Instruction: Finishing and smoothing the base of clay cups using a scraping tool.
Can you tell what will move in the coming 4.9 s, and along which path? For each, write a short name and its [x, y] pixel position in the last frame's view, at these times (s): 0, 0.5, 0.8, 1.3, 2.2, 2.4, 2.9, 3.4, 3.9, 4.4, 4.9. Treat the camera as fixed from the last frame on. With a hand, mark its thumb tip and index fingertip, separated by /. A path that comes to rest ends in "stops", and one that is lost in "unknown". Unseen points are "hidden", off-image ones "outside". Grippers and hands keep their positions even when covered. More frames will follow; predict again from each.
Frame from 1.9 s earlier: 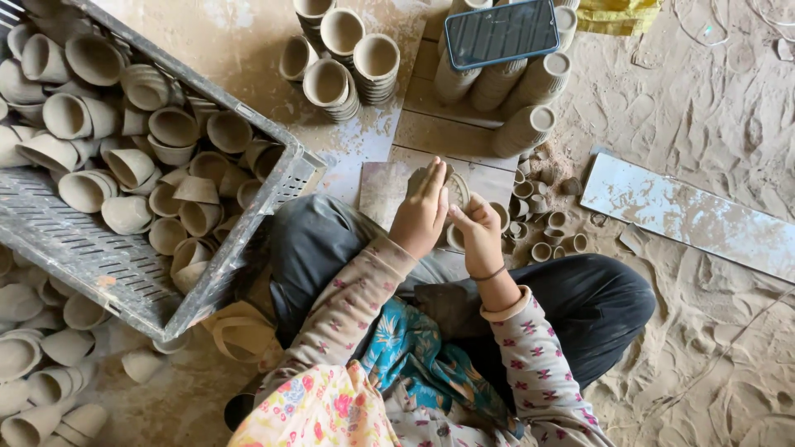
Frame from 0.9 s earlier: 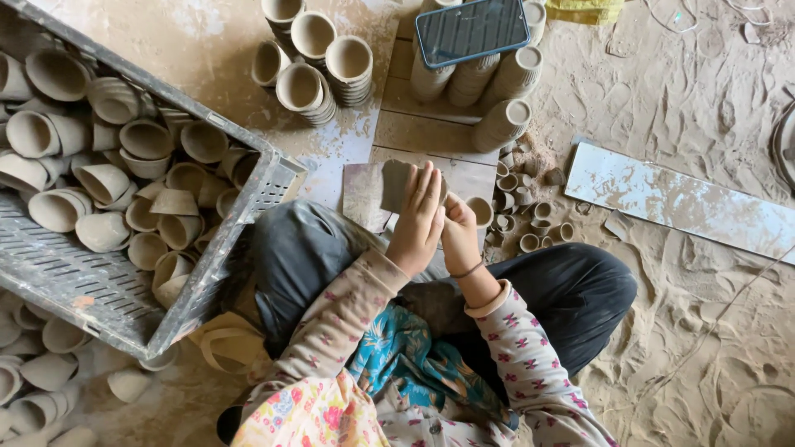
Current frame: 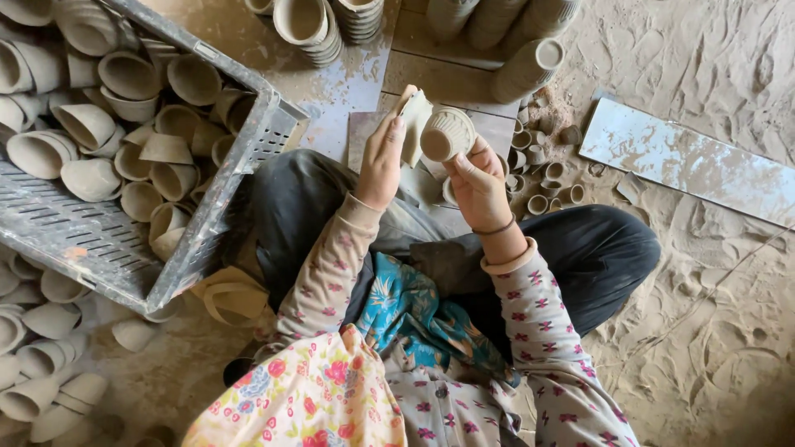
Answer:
small ribbed clay cup: [447, 135] [443, 143] [465, 157] [465, 164] [443, 172] [443, 171] [439, 139] [450, 129] [442, 144] [439, 154] [438, 155]
flat sandpaper-like scraping piece: [414, 124] [406, 134] [407, 139] [418, 141] [405, 145] [400, 145] [414, 171] [404, 136] [410, 141] [391, 153] [401, 150]
left hand: [395, 119]/[411, 89] [422, 141]/[428, 108] [455, 168]/[462, 136] [464, 172]/[470, 138] [442, 156]/[442, 128] [441, 154]/[441, 124] [403, 130]/[413, 147] [391, 125]/[415, 109] [417, 139]/[423, 112] [428, 150]/[423, 126] [425, 150]/[421, 124]
right hand: [459, 154]/[452, 127] [447, 157]/[444, 130] [442, 166]/[444, 139] [438, 172]/[438, 153] [434, 167]/[429, 160] [438, 166]/[433, 162] [452, 161]/[447, 145] [462, 154]/[460, 133] [435, 171]/[446, 132] [434, 175]/[437, 148] [428, 176]/[431, 150]

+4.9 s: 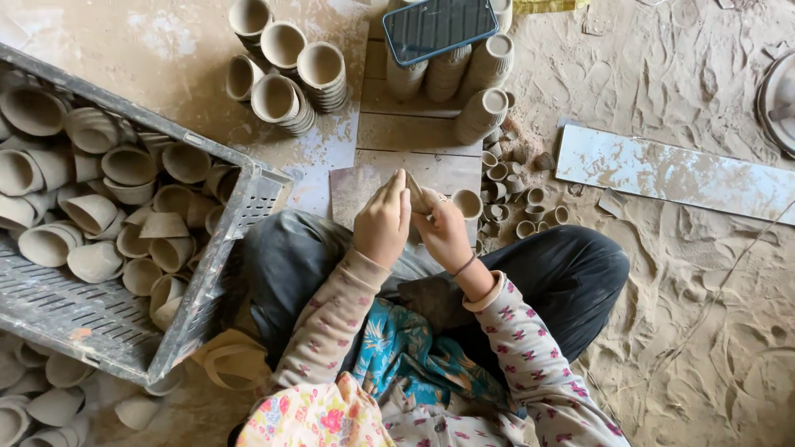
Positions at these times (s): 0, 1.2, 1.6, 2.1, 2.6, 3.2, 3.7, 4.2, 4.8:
flat sandpaper-like scraping piece: [384, 195] [409, 176] [399, 191] [401, 190] [378, 181] [385, 190] [390, 191] [394, 190] [401, 180]
left hand: [406, 193]/[400, 170] [420, 202]/[425, 176] [404, 195]/[399, 168] [401, 192]/[405, 174] [371, 183]/[385, 185] [389, 192]/[395, 170] [395, 194]/[400, 175] [396, 188]/[404, 171] [415, 199]/[421, 182]
right hand: [411, 215]/[411, 192] [410, 215]/[409, 196] [404, 222]/[408, 208] [410, 221]/[412, 201] [401, 221]/[412, 197] [399, 223]/[403, 197] [404, 223]/[407, 201] [404, 222]/[402, 201] [410, 215]/[410, 199]

